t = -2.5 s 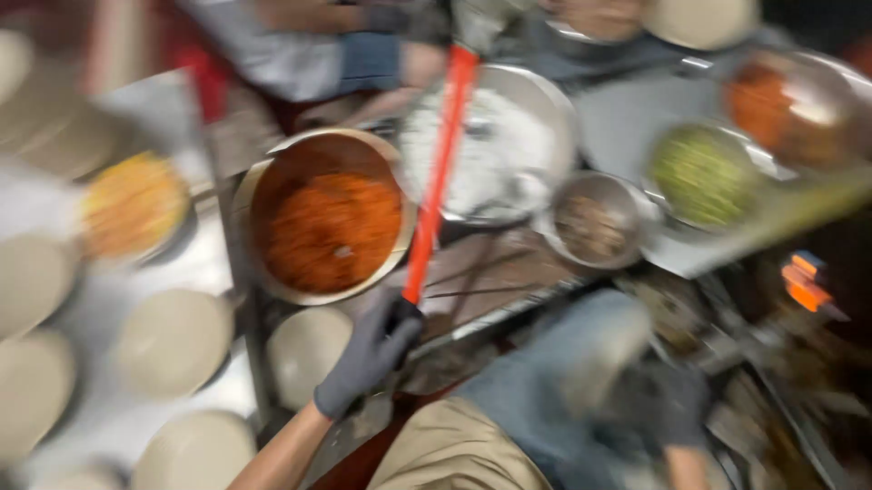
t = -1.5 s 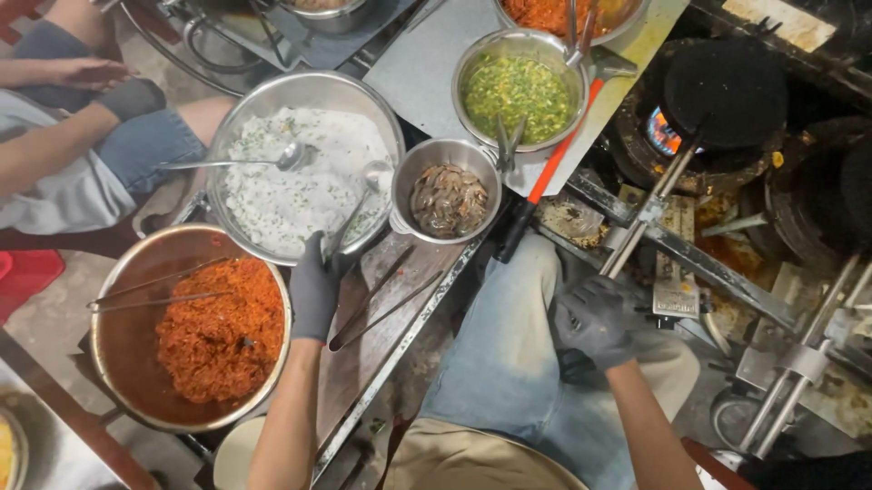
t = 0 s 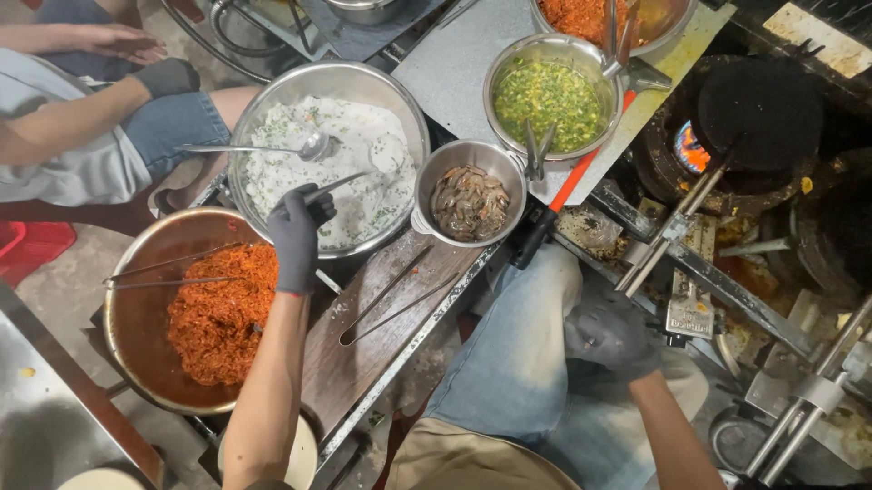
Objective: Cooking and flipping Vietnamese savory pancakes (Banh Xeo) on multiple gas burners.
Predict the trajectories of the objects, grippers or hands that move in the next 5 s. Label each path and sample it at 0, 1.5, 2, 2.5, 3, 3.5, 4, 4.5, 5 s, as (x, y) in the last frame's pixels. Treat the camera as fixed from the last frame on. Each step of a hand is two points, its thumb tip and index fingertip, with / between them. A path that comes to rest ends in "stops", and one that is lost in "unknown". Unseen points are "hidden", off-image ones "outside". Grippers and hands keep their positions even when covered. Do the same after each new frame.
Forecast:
steel batter ladle: (352, 178) (841, 100) (834, 94) (834, 73) (691, 81) (391, 194) (423, 196) stops
short metal tongs: (619, 38) (619, 38) (619, 38) (619, 38) (619, 38) (619, 38) (618, 28) (568, 9) (560, 5)
black long-handled pancake press: (759, 116) outside (871, 99) outside outside outside outside outside outside
left hand: (295, 191)/(316, 185) (774, 130)/(788, 111) (767, 128)/(790, 107) (761, 111)/(772, 93) (595, 107)/(609, 91) (355, 193)/(354, 194) (616, 44)/(598, 45) (551, 29)/(536, 32) (541, 27)/(537, 30)
right hand: (569, 330)/(580, 326) outside outside outside outside outside outside outside outside

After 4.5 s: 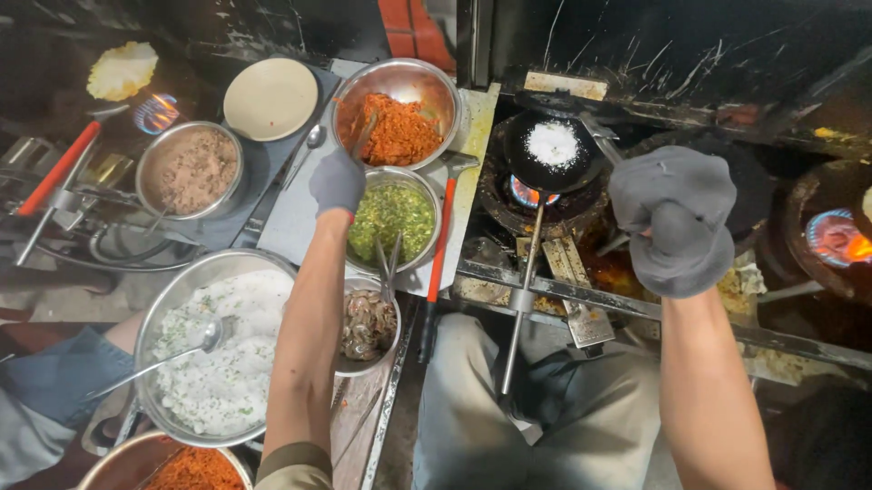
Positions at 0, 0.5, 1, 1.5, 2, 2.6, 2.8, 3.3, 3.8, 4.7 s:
short metal tongs: (362, 139) (357, 136) (348, 114) (352, 151) (361, 157) (493, 165) (536, 157) (545, 152) (542, 156) (432, 137)
black long-handled pancake press: (550, 150) (556, 140) (575, 150) (578, 148) (581, 146) (604, 142) (607, 140) (605, 132) (600, 136) (595, 142)
piece of orange marinated meat: hidden hidden (384, 67) hidden hidden (597, 125) (607, 120) (587, 122) (592, 127) (599, 126)
left hand: (356, 158)/(346, 163) (349, 158)/(348, 160) (335, 150)/(330, 135) (344, 175)/(342, 174) (348, 183)/(346, 178) (463, 195)/(459, 170) (510, 193)/(506, 173) (527, 186)/(515, 175) (518, 192)/(510, 182) (429, 169)/(416, 175)
right hand: (673, 209)/(660, 226) (678, 193)/(669, 227) (699, 208)/(666, 224) (700, 217)/(659, 228) (705, 216)/(666, 227) (696, 94)/(697, 148) (658, 103)/(675, 135) (627, 135)/(674, 135) (624, 140)/(662, 153) (646, 200)/(639, 227)

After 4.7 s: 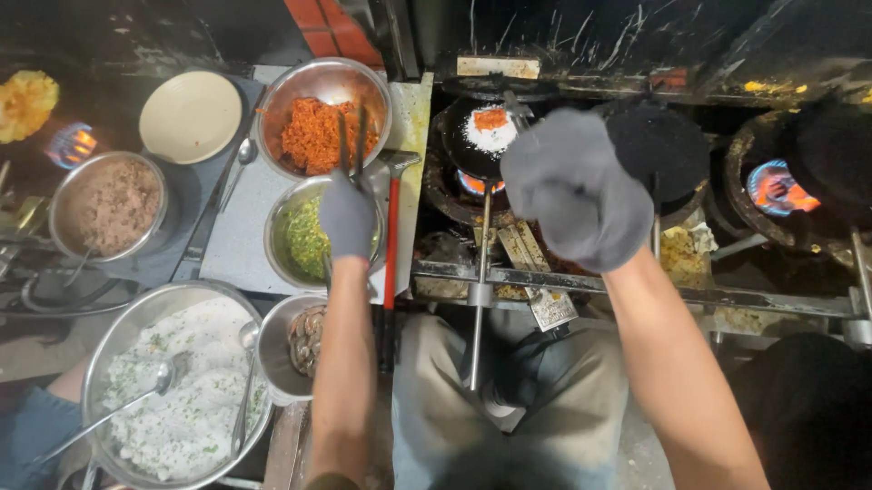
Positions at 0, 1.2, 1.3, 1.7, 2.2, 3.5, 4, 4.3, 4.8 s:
black long-handled pancake press: (488, 136) (498, 146) (500, 147) (494, 136) (499, 154) (493, 149) (498, 157) stops
left hand: (362, 175)/(349, 182) (494, 429)/(493, 412) (496, 414)/(493, 396) (494, 310)/(474, 284) (496, 356)/(491, 361) (498, 364)/(486, 343) (502, 368)/(488, 353) (505, 373)/(487, 352) (500, 372)/(484, 359)
right hand: (546, 189)/(545, 217) (476, 306)/(485, 311) (481, 308)/(486, 311) (492, 303)/(490, 303) (468, 308)/(474, 318) (473, 311)/(480, 318) (468, 310)/(483, 322) (476, 312)/(479, 322) (473, 313)/(473, 325)

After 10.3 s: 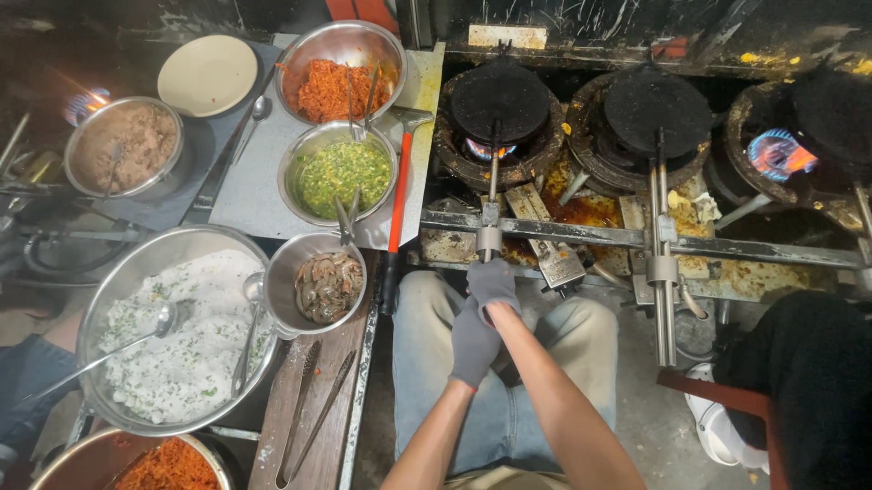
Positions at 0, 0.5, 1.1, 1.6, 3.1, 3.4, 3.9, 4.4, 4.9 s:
left hand: (499, 307)/(489, 294) (497, 306)/(489, 294) (498, 305)/(487, 293) (497, 306)/(488, 294) (496, 304)/(487, 303) (495, 305)/(483, 292) (494, 291)/(490, 305) (498, 301)/(493, 308) (506, 280)/(480, 270)
right hand: (475, 260)/(471, 273) (477, 260)/(472, 272) (476, 259)/(471, 274) (476, 259)/(472, 273) (469, 241)/(498, 248) (474, 225)/(490, 249) (472, 221)/(477, 236) (476, 260)/(477, 271) (481, 233)/(484, 243)

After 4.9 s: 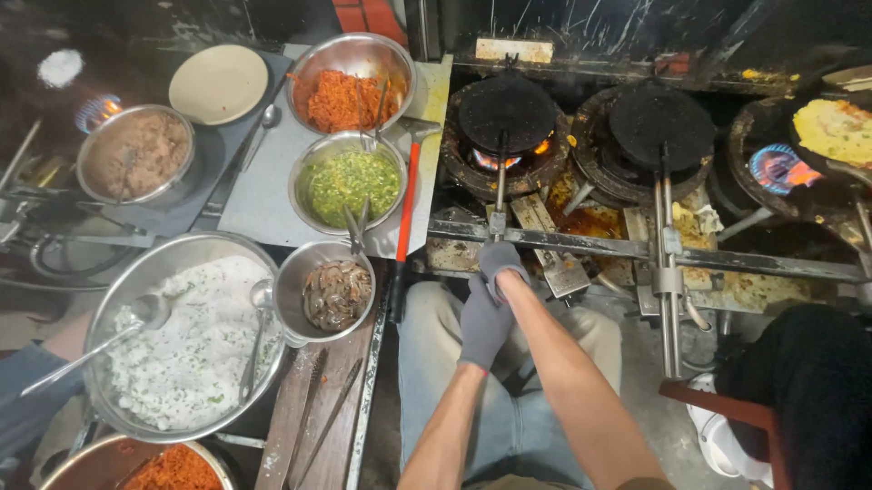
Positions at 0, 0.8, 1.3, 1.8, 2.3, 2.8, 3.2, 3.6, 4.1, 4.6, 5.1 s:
orange-handled metal scraper: (407, 207) (407, 207) (427, 219) (472, 229) (493, 172) (446, 197) (427, 218) (460, 226) (458, 176) (472, 153) (485, 147)
black long-handled pancake press: (505, 116) (505, 113) (508, 114) (512, 101) (494, 94) (490, 96) (498, 102) (504, 108) (510, 106) (498, 98) (499, 100)
thin yellow-white pancake: hidden hidden hidden (515, 129) (496, 121) (489, 118) (502, 117) (502, 117) (511, 98) (495, 88) (498, 87)
left hand: (512, 293)/(485, 283) (421, 292)/(407, 280) (424, 295)/(409, 275) (456, 308)/(452, 282) (487, 224)/(479, 204) (445, 264)/(437, 245) (419, 292)/(411, 269) (442, 288)/(438, 267) (427, 224)/(432, 205) (464, 187)/(459, 185) (484, 176)/(482, 180)
right hand: (485, 244)/(488, 254) (486, 265)/(513, 237) (467, 332)/(476, 324) (491, 277)/(507, 288) (492, 247)/(508, 259) (502, 197)/(533, 227) (477, 317)/(491, 321) (542, 81)/(548, 108) (526, 60)/(548, 84) (515, 77)/(542, 87) (512, 98)/(523, 94)

